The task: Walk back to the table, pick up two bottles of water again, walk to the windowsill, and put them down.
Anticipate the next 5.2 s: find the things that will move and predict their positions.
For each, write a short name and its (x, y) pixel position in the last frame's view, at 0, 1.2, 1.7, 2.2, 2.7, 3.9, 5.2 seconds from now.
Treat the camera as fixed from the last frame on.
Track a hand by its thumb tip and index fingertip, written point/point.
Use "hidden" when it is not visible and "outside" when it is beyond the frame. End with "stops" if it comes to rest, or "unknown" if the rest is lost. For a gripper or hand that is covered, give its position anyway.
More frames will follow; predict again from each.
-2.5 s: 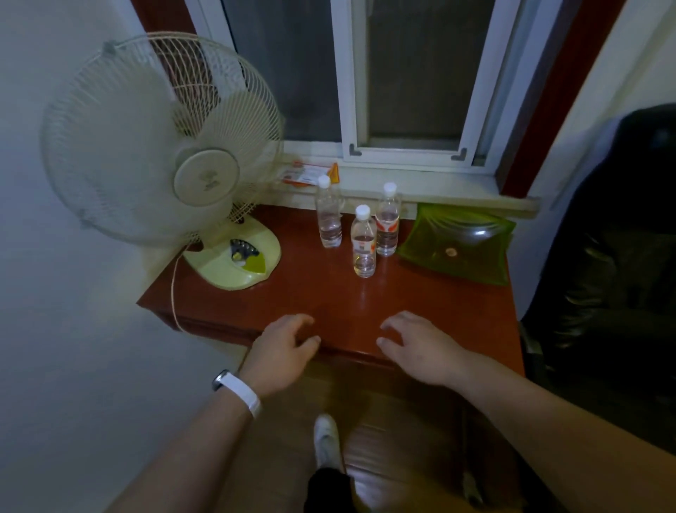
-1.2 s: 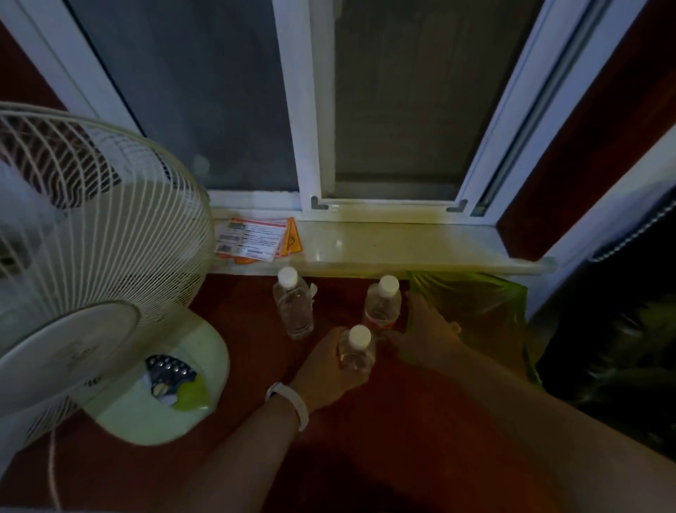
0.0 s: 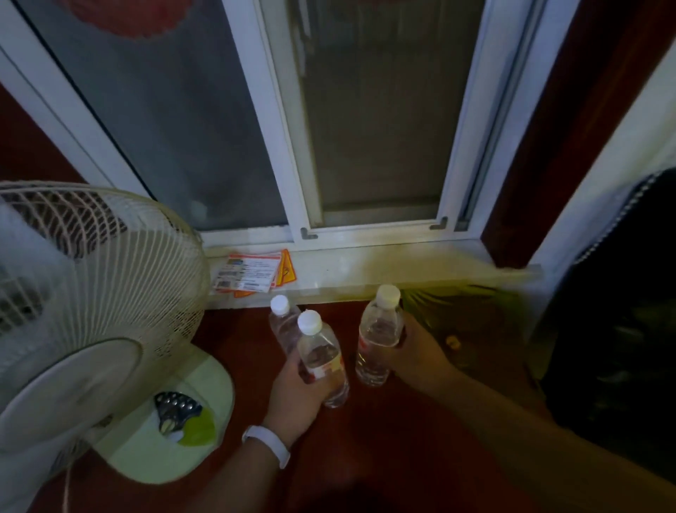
clear water bottle with red-and-white label: (322, 360) outside hidden hidden hidden hidden hidden
clear water bottle with red-and-white label: (379, 336) outside hidden hidden hidden hidden hidden
left hand: (340, 379)/(326, 352) outside unknown
right hand: (367, 352)/(374, 330) outside unknown

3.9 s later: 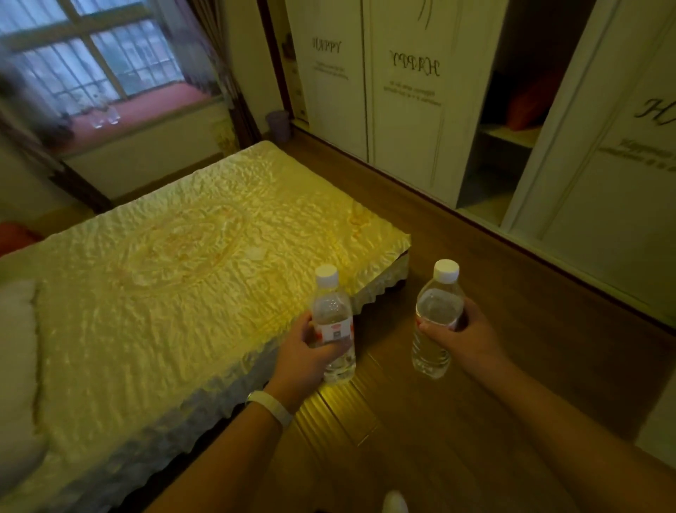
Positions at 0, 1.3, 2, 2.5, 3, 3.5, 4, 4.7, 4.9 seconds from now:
clear water bottle with red-and-white label: (333, 325) (405, 152) (460, 104) (447, 97) (419, 72) (379, 77) (360, 58) (312, 65) (297, 58)
clear water bottle with red-and-white label: (437, 319) (461, 154) (510, 111) (490, 95) (451, 65) (408, 67) (381, 44) (334, 51) (322, 43)
left hand: (348, 344)/(336, 314) (410, 160)/(408, 147) (469, 110)/(460, 102) (456, 101)/(447, 96) (426, 75)/(418, 70) (387, 79)/(378, 76) (367, 61)/(357, 55) (318, 67)/(311, 62) (304, 61)/(296, 55)
right hand: (422, 324)/(436, 299) (449, 152)/(467, 147) (503, 108)/(511, 106) (484, 97)/(489, 91) (445, 66)/(449, 61) (404, 67)/(404, 65) (377, 45)/(376, 41) (331, 51)/(331, 50) (319, 44)/(319, 42)

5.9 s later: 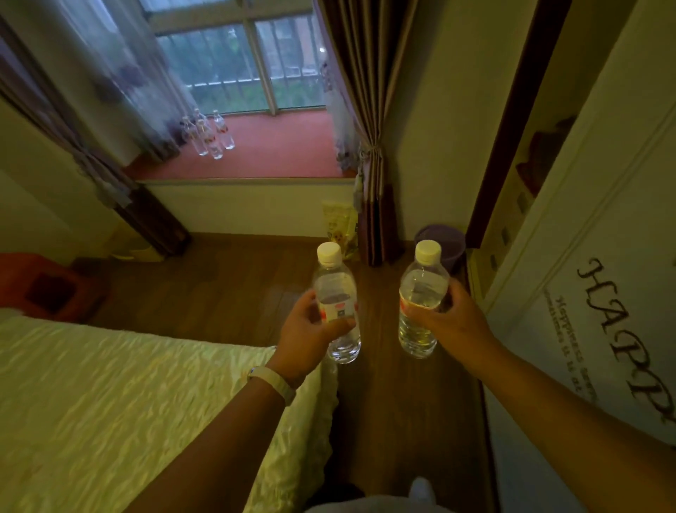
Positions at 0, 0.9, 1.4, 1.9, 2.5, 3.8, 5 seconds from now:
clear water bottle with red-and-white label: (337, 304) (263, 170) (214, 155) (213, 114) (166, 120) (125, 103) (168, 127)
clear water bottle with red-and-white label: (421, 300) (308, 157) (262, 136) (251, 104) (206, 115) (157, 110) (190, 136)
left hand: (349, 326)/(337, 297) (274, 187)/(268, 175) (228, 170)/(217, 166) (226, 134)/(213, 129) (181, 135)/(170, 133) (140, 116)/(133, 118) (178, 139)/(176, 136)
right hand: (404, 306)/(422, 274) (302, 167)/(311, 150) (260, 148)/(263, 134) (247, 113)/(248, 108) (206, 126)/(205, 116) (154, 117)/(160, 113) (185, 139)/(197, 139)

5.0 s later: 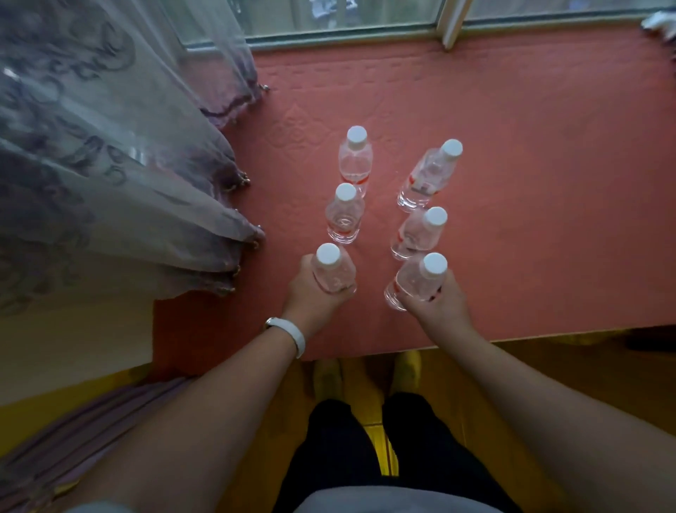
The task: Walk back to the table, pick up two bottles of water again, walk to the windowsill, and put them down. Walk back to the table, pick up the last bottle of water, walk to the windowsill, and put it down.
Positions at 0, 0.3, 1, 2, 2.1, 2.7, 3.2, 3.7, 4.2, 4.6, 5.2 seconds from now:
clear water bottle with red-and-white label: (334, 272) (338, 263) (362, 265) (362, 265) (362, 265) hidden hidden hidden hidden hidden hidden
left hand: (359, 287)/(326, 262) (358, 274)/(330, 255) (356, 298)/(329, 271) outside outside outside outside outside unknown
right hand: (395, 292)/(420, 273) (393, 283)/(417, 266) (424, 303)/(439, 288) outside outside outside outside outside unknown

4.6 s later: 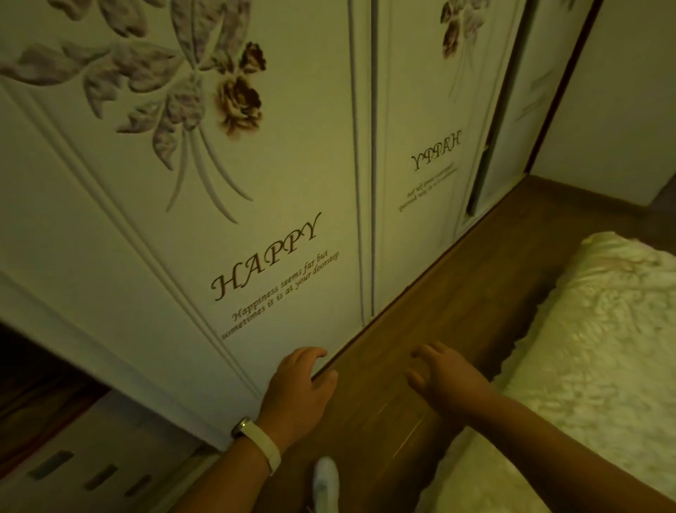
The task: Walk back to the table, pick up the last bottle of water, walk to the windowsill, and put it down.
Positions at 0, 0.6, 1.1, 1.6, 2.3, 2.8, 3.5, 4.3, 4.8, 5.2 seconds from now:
left hand: (334, 367)/(327, 348) (380, 224)/(380, 216) (469, 192)/(467, 189) (531, 153)/(528, 152) (562, 115)/(566, 116) (594, 108)/(594, 111) (649, 84)/(650, 88) outside outside outside
right hand: (402, 369)/(407, 347) (428, 236)/(438, 230) (513, 201)/(520, 203) (572, 162)/(579, 167) (587, 115)/(594, 118) (619, 114)/(623, 117) (673, 84)/outside outside outside outside

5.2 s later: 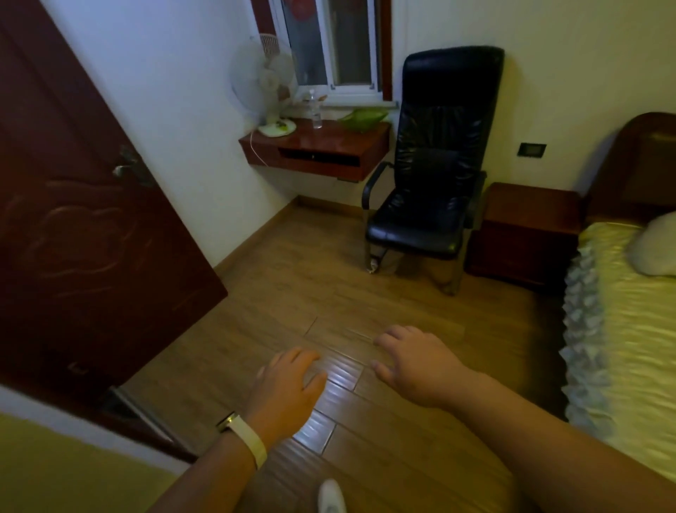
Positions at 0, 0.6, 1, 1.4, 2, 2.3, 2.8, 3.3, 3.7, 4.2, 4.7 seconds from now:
left hand: (323, 367)/(323, 353) (284, 230)/(286, 225) (270, 210)/(273, 208) (270, 183)/(270, 182) (268, 145)/(268, 145) (263, 136)/(265, 134) (261, 127)/(264, 126) (278, 125)/(280, 125) (298, 110)/(299, 115) (306, 119)/(307, 121) (312, 116)/(312, 117)
right hand: (367, 360)/(370, 338) (310, 224)/(317, 219) (302, 204)/(307, 201) (298, 177)/(304, 181) (289, 137)/(292, 137) (282, 129)/(287, 130) (281, 119)/(286, 120) (298, 114)/(302, 118) (312, 108)/(316, 112) (317, 113)/(321, 117) (315, 115)/(320, 118)

